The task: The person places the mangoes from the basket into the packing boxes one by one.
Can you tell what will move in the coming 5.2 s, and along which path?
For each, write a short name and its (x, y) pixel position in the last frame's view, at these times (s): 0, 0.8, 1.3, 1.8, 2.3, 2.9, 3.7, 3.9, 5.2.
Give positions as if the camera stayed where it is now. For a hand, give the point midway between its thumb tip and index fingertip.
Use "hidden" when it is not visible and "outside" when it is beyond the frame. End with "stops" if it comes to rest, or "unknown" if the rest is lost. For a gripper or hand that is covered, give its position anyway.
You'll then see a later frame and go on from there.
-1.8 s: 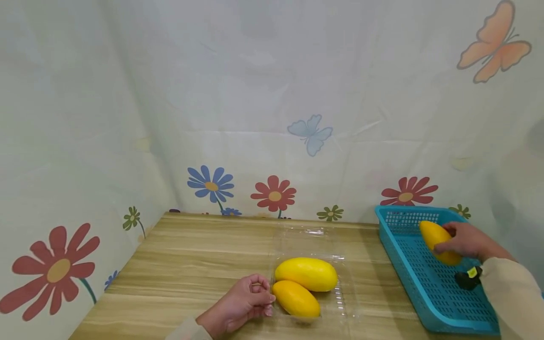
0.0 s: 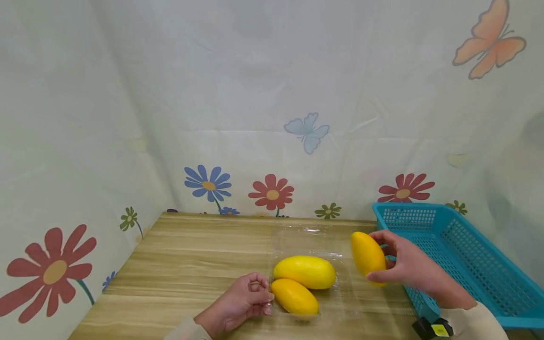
orange-yellow mango: (369, 258) (347, 273) (335, 288) (326, 294) (329, 295) (333, 295) (338, 294) (339, 296) (329, 300)
right hand: (358, 254) (336, 266) (323, 278) (311, 286) (312, 282) (318, 274) (330, 272) (328, 271) (316, 280)

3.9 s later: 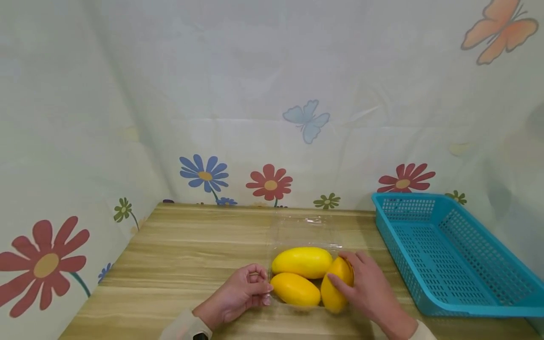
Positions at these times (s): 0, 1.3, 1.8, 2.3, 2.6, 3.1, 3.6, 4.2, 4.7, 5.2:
orange-yellow mango: (337, 285) (327, 290) stops
left hand: (265, 280) (264, 278) (259, 248) (262, 236) (267, 236) (268, 235) (268, 231) (266, 234) (263, 241) (261, 246)
right hand: (326, 262) (315, 270) (338, 235) (336, 240) (333, 240) (331, 240) (334, 236) (334, 240) (338, 245) (339, 248)

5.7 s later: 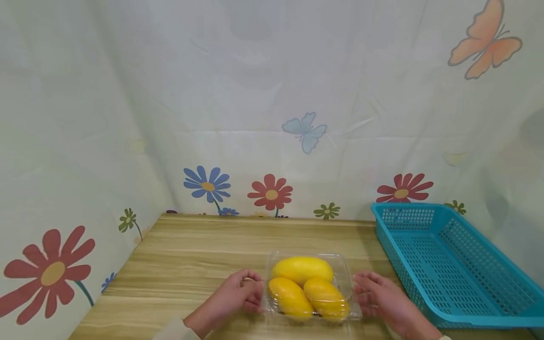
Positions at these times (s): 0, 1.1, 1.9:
left hand: (259, 280) (264, 301) unknown
right hand: (346, 274) (347, 300) unknown

